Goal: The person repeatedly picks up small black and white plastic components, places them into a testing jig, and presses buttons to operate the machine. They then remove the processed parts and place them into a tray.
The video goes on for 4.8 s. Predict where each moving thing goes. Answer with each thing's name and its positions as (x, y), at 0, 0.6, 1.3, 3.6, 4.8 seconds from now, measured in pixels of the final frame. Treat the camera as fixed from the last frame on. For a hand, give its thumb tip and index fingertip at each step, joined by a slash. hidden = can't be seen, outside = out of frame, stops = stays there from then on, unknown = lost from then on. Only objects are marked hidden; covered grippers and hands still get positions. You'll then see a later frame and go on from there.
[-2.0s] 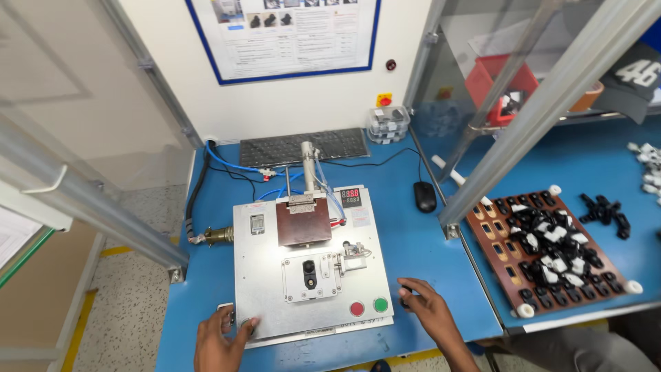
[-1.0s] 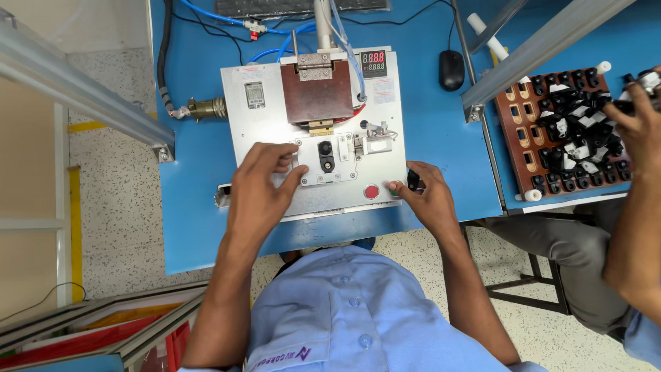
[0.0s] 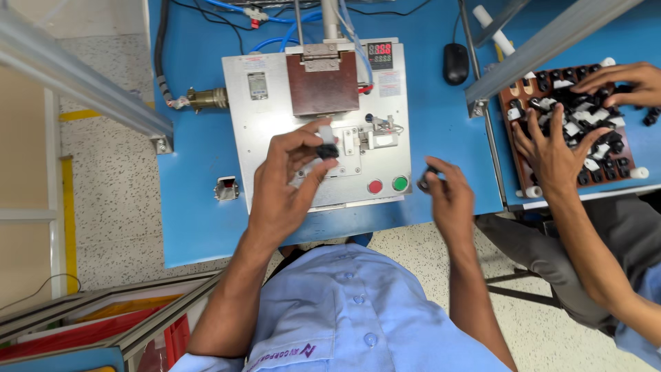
black and white plastic switch: (326, 145) (309, 171) (211, 219) hidden hidden
black and white plastic switch: (427, 180) (374, 166) (318, 145) (327, 145) (327, 145)
left hand: (336, 165)/(319, 139) (316, 189)/(302, 172) (226, 198)/(214, 195) (280, 117)/(270, 100) (301, 153)/(300, 129)
right hand: (427, 175)/(430, 157) (380, 168)/(379, 147) (315, 142)/(330, 131) (389, 174)/(384, 155) (550, 130)/(554, 140)

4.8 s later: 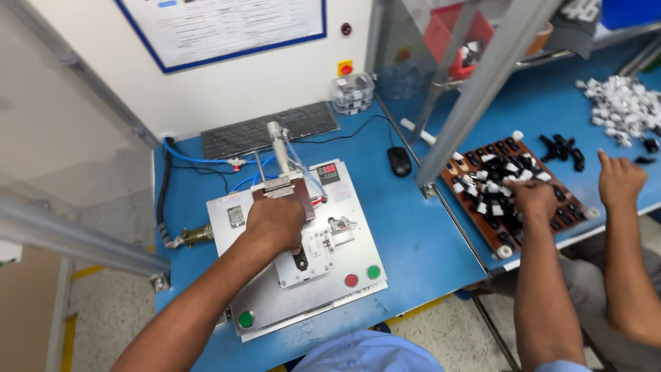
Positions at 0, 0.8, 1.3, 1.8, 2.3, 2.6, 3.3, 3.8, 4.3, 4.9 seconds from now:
black and white plastic switch: (299, 258) (299, 258) (299, 258) (299, 258) (299, 258) (299, 258) (300, 249) (249, 268) (212, 328) (233, 322)
black and white plastic switch: hidden (401, 240) (399, 249) (381, 255) (395, 252) (406, 254) (434, 259) (330, 240) (318, 246) (314, 246)
right hand: (509, 184)/(517, 191) (389, 243)/(394, 231) (386, 259)/(389, 242) (368, 264)/(373, 243) (365, 268)/(385, 239) (366, 270)/(394, 241) (431, 261)/(432, 243) (327, 244)/(321, 225) (315, 240)/(323, 231) (311, 245)/(323, 234)

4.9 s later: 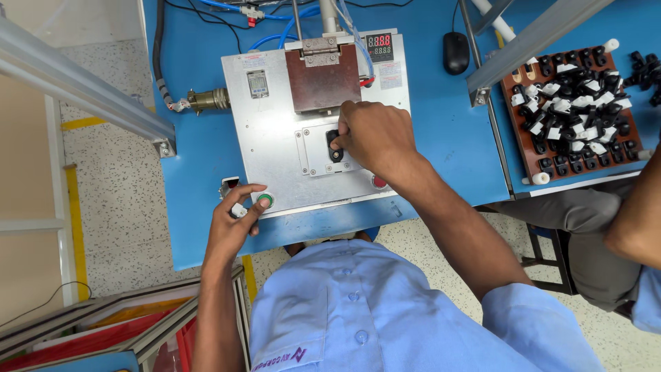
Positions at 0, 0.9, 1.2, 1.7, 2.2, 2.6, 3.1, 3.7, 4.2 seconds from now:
black and white plastic switch: (240, 211) (237, 210) (239, 210) (247, 183) (328, 115) (292, 155) (257, 193) (227, 227) (228, 215)
left hand: (269, 201)/(264, 192) (263, 199)/(262, 193) (265, 200)/(264, 196) (268, 182)/(256, 175) (333, 123)/(328, 111) (326, 142)/(314, 121) (328, 138)/(314, 122) (249, 212)/(241, 208) (255, 204)/(249, 202)
right hand: (334, 144)/(350, 133) (413, 170)/(399, 161) (403, 171)/(397, 169) (405, 166)/(396, 159) (382, 166)/(400, 154) (378, 180)/(396, 172) (376, 183)/(394, 175) (378, 177)/(391, 171) (397, 167)/(389, 170)

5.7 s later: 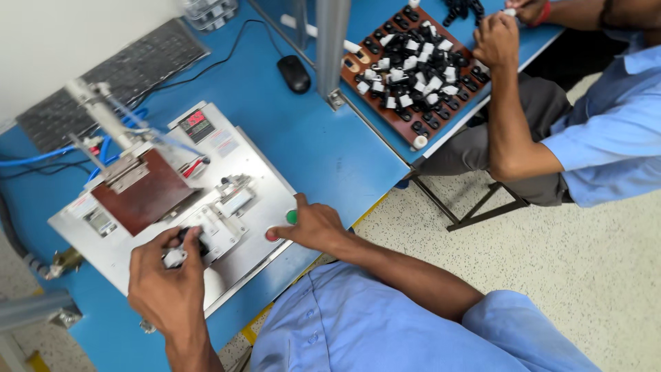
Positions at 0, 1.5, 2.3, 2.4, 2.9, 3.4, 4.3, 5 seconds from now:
black and white plastic switch: (174, 257) (203, 328) outside outside outside (162, 354) (225, 296) (210, 303)
black and white plastic switch: (196, 243) (224, 267) (183, 355) (194, 351) (236, 307) (259, 260) (254, 206) (262, 205)
black plastic switch: hidden (341, 95) (170, 368) (179, 364) (234, 320) (256, 281) (257, 234) (260, 231)
left hand: (193, 233)/(179, 237) (218, 292)/(190, 294) outside outside (198, 347)/(164, 337) (205, 317)/(178, 329) (248, 282)/(228, 287) (233, 294)/(207, 293)
right hand: (268, 238)/(300, 204) (345, 90)/(341, 72) outside/(145, 366) outside/(156, 361) (215, 333)/(214, 307) (231, 285)/(242, 265) (230, 228)/(241, 218) (235, 228)/(247, 213)

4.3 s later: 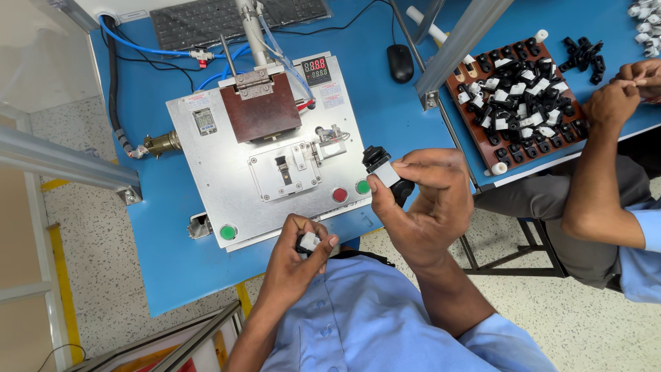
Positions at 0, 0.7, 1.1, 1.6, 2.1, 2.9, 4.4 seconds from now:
black and white plastic switch: (308, 243) (304, 243) (304, 245) (308, 247) (323, 240) (327, 237) outside
black and white plastic switch: (382, 168) (377, 172) (366, 188) (364, 196) (359, 222) (363, 219) (294, 214)
black plastic switch: (403, 190) (395, 191) (384, 201) (381, 211) (374, 236) (380, 233) (314, 219)
left hand: (333, 238)/(312, 236) (326, 243)/(306, 232) (313, 251)/(308, 213) (310, 248)/(305, 209) (326, 246)/(308, 223) (321, 235)/(310, 217) outside
right hand: (370, 178)/(402, 169) (366, 181)/(394, 169) (358, 198)/(384, 185) (356, 206)/(379, 195) (351, 230)/(376, 217) (356, 227)/(378, 214) (293, 226)/(309, 207)

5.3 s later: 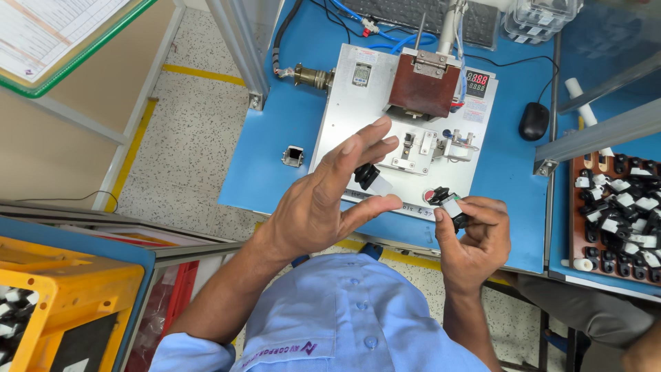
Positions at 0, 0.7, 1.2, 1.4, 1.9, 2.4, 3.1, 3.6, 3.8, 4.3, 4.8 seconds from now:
black and white plastic switch: (372, 180) (332, 188) hidden hidden hidden hidden hidden hidden hidden hidden hidden
black and white plastic switch: (447, 204) (425, 189) (406, 184) (408, 185) (396, 203) (410, 214) (406, 215) (369, 195) (359, 207) (394, 214) (433, 132)
black plastic switch: (461, 221) (440, 205) (421, 200) (424, 201) (415, 218) (426, 233) (420, 235) (386, 209) (374, 219) (370, 205) (407, 137)
left hand: (394, 210)/(352, 146) (356, 216)/(294, 161) unknown
right hand: (439, 211)/(465, 206) (416, 197)/(441, 190) (401, 194)/(423, 184) (397, 194)/(424, 184) (386, 210)/(415, 199) (398, 222)/(431, 213) (393, 221)/(426, 217) (367, 213)/(383, 201) (363, 214)/(367, 204) (371, 210)/(377, 193) (407, 138)/(411, 121)

